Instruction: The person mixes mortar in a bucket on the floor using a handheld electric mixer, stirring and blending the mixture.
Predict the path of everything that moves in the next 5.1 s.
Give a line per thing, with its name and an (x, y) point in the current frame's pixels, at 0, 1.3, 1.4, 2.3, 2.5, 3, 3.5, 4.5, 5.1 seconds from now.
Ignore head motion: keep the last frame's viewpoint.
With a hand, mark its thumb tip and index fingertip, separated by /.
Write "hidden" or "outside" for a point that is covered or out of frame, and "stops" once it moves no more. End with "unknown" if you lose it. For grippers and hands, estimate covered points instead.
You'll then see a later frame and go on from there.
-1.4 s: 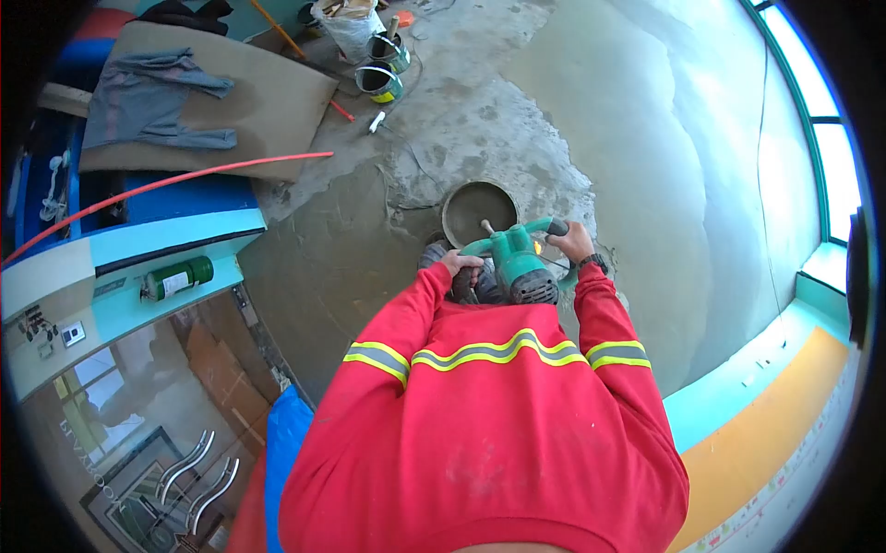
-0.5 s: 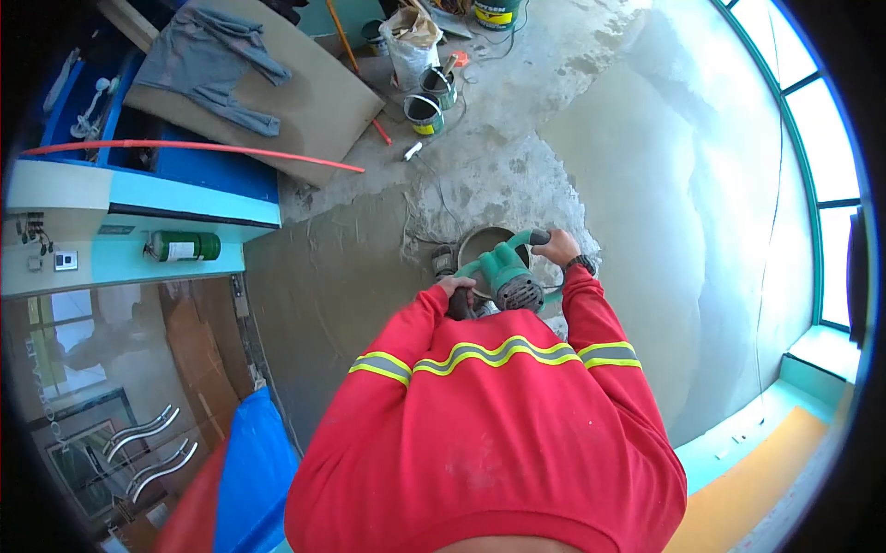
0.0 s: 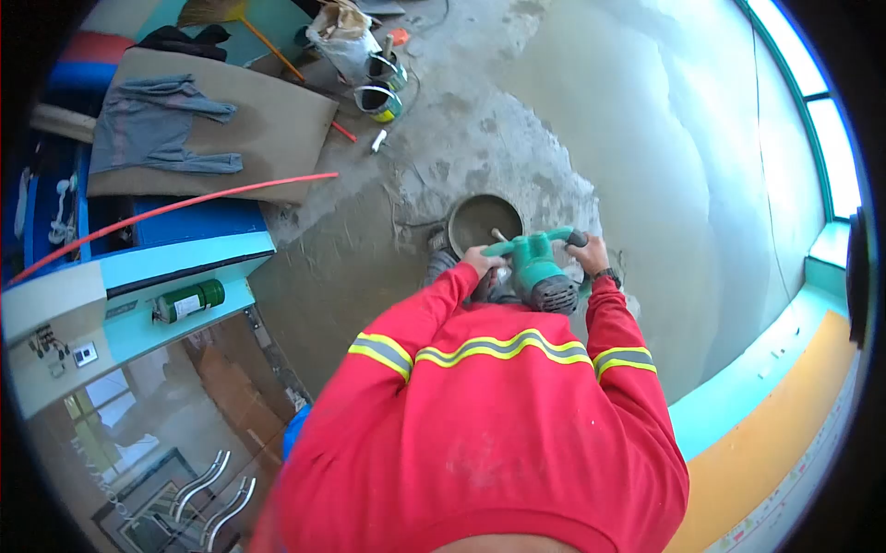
green electric mortar mixer: (536, 265) (555, 316) (553, 315) (557, 317) (557, 321) (559, 316) (570, 313) (576, 294) (577, 284)
left hand: (504, 260)/(500, 261) (568, 294)/(564, 280) (566, 294)/(562, 280) (560, 295)/(556, 280) (560, 301)/(556, 280) (571, 280)/(569, 270) (565, 284)/(564, 274) (555, 278)/(554, 271) (548, 273)/(547, 266)
right hand: (569, 246)/(576, 240) (568, 331)/(561, 330) (566, 332)/(560, 331) (578, 324)/(577, 323) (573, 331)/(570, 331) (567, 345)/(563, 344) (586, 335)/(583, 335) (596, 299)/(591, 300) (601, 288)/(597, 287)

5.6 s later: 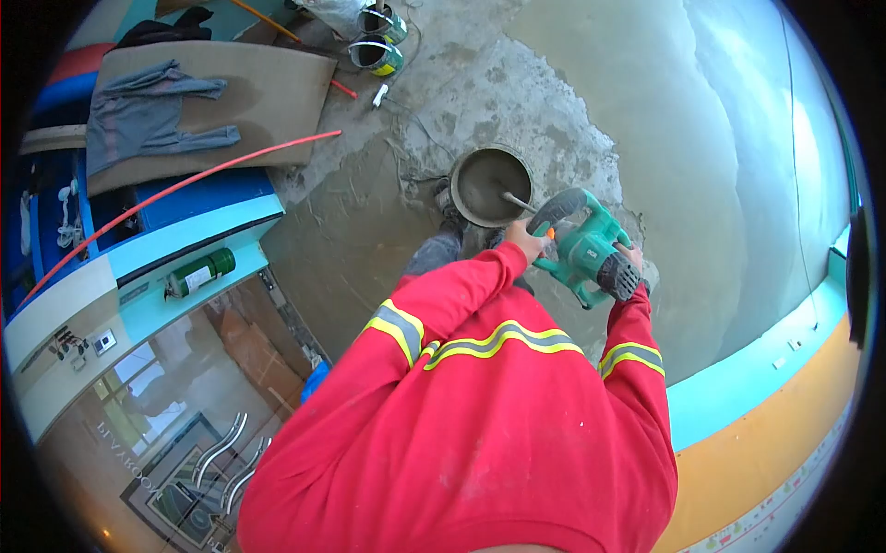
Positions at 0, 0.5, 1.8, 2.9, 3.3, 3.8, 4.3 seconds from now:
green electric mortar mixer: (584, 249) (586, 249) (574, 271) (563, 282) (559, 291) (556, 296) (552, 301)
left hand: (549, 240)/(548, 234) (550, 241)/(550, 235) (546, 266)/(543, 260) (536, 278)/(534, 273) (544, 278)/(541, 270) (542, 281)/(541, 274) (542, 288)/(543, 279)
right hand: (616, 247)/(614, 245) (617, 245)/(613, 243) (604, 271)/(602, 266) (594, 278)/(594, 278) (586, 291)/(585, 291) (584, 296)/(582, 295) (579, 302)/(578, 303)

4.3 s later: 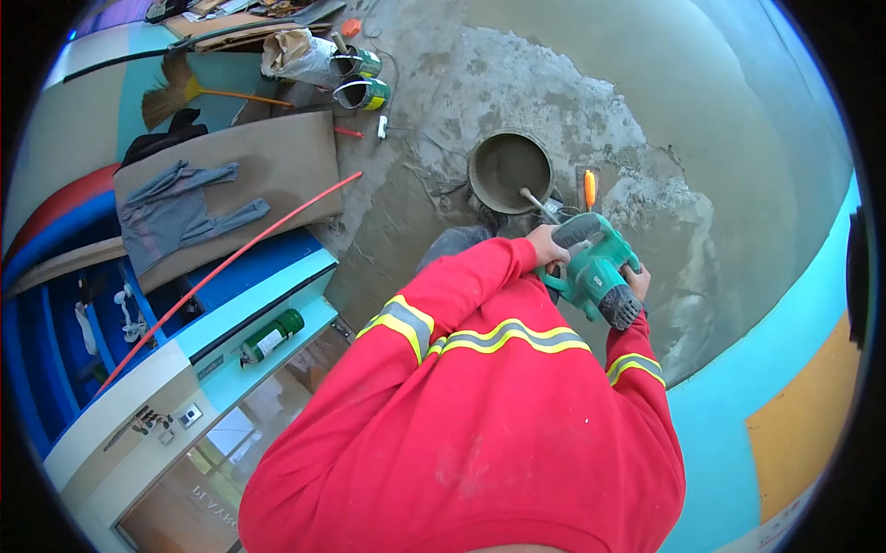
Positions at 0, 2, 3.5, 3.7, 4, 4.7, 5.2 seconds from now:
green electric mortar mixer: (591, 271) (598, 289) (608, 285) stops
left hand: (569, 261)/(568, 251) (580, 277)/(579, 271) (590, 277)/(590, 272) (591, 276)/(590, 272) (591, 276)/(591, 270) (605, 275)/(594, 276) (596, 274)/(587, 277)

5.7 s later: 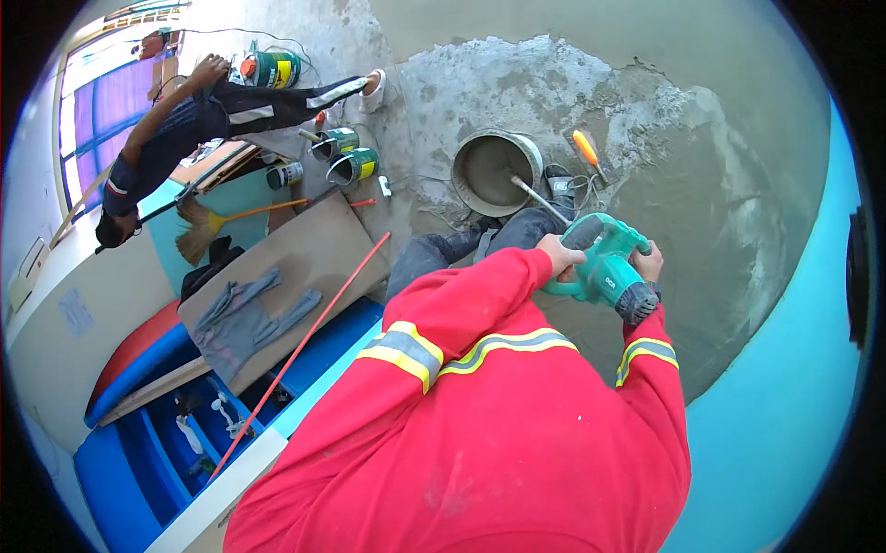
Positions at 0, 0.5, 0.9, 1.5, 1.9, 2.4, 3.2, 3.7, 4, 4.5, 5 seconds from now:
green electric mortar mixer: (605, 267) (616, 267) (602, 265) (475, 242) (430, 234) (446, 269) (457, 276) (431, 306) (433, 302) (464, 312) (453, 311)
left hand: (583, 259)/(575, 263) (586, 270)/(577, 277) (562, 270)/(553, 283) (412, 257)/(424, 267) (403, 277)/(420, 283) (420, 295)/(427, 294) (442, 300)/(433, 303) (449, 324)/(447, 329) (454, 319)/(453, 322) (498, 325)/(499, 331) (475, 324)/(476, 331)
right hand: (637, 244)/(640, 248) (648, 229)/(652, 233) (643, 224)/(649, 226) (504, 190)/(525, 169) (423, 184)/(434, 160) (441, 221)/(448, 197) (444, 233)/(444, 209) (394, 276)/(392, 259) (389, 277)/(388, 261) (398, 298)/(395, 286) (407, 289)/(403, 272)

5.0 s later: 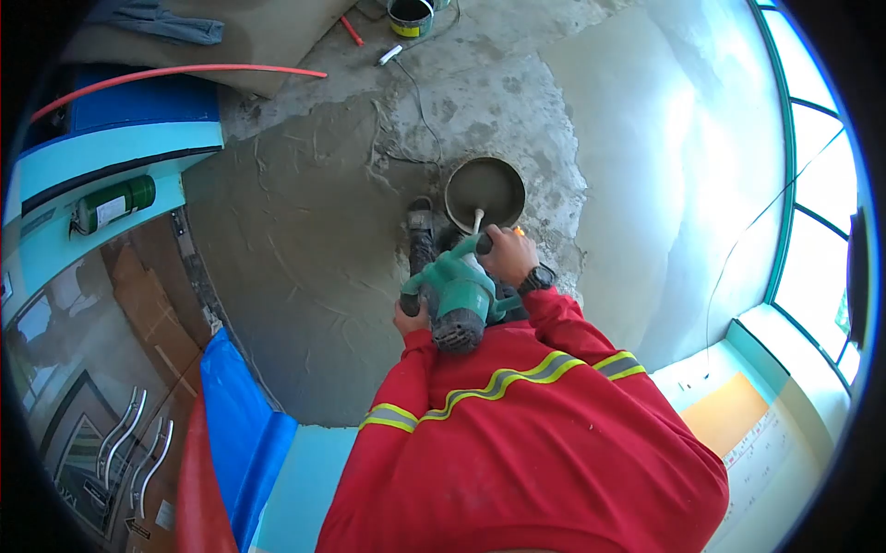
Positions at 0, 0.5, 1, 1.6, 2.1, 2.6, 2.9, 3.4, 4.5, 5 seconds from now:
green electric mortar mixer: (457, 289) (497, 299) (522, 308) (525, 331) (545, 337) (549, 335) (562, 333) (553, 335) (572, 313) (508, 277)
left hand: (424, 297)/(408, 298) (454, 308)/(435, 303) (479, 306)/(463, 289) (487, 330)/(488, 303) (513, 345)/(515, 321) (525, 349)/(525, 327) (540, 345)/(540, 323) (540, 344)/(541, 320) (564, 313)/(570, 287) (462, 299)/(451, 283)
right hand: (485, 253)/(492, 236) (528, 273)/(534, 255) (561, 288)/(570, 274) (557, 326)/(569, 317) (567, 329)/(577, 321) (571, 321)/(577, 316) (579, 315)/(586, 310) (567, 322)/(573, 317) (584, 298)/(590, 293) (545, 241)/(549, 228)

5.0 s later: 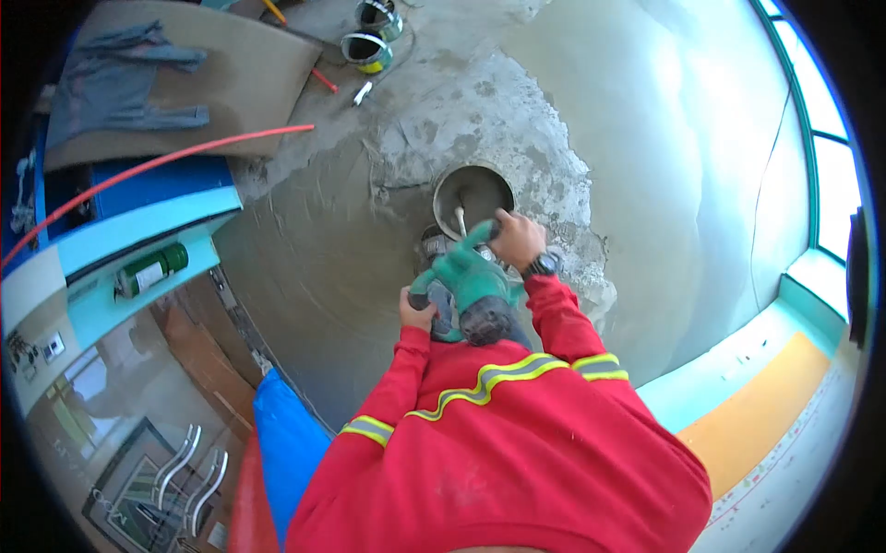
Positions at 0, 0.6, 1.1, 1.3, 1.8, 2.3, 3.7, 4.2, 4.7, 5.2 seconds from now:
green electric mortar mixer: (472, 278) (442, 245) (487, 265) (477, 273) (491, 282) (520, 286) (536, 288) (494, 233) (492, 222) (490, 226)
left hand: (437, 307)/(424, 294) (426, 279)/(414, 274) (446, 286)/(438, 272) (440, 290)/(431, 277) (449, 287)/(440, 270) (478, 291)/(469, 271) (487, 299)/(492, 277) (443, 258)/(445, 248) (437, 236)/(439, 229) (450, 243)/(449, 234)
right hand: (496, 235)/(499, 221) (441, 195)/(445, 176) (512, 225)/(520, 212) (508, 232)/(515, 220) (528, 252)/(532, 236) (558, 268)/(566, 249) (574, 285)/(583, 273) (538, 217)/(549, 207) (535, 213)/(545, 202) (535, 214)/(542, 200)

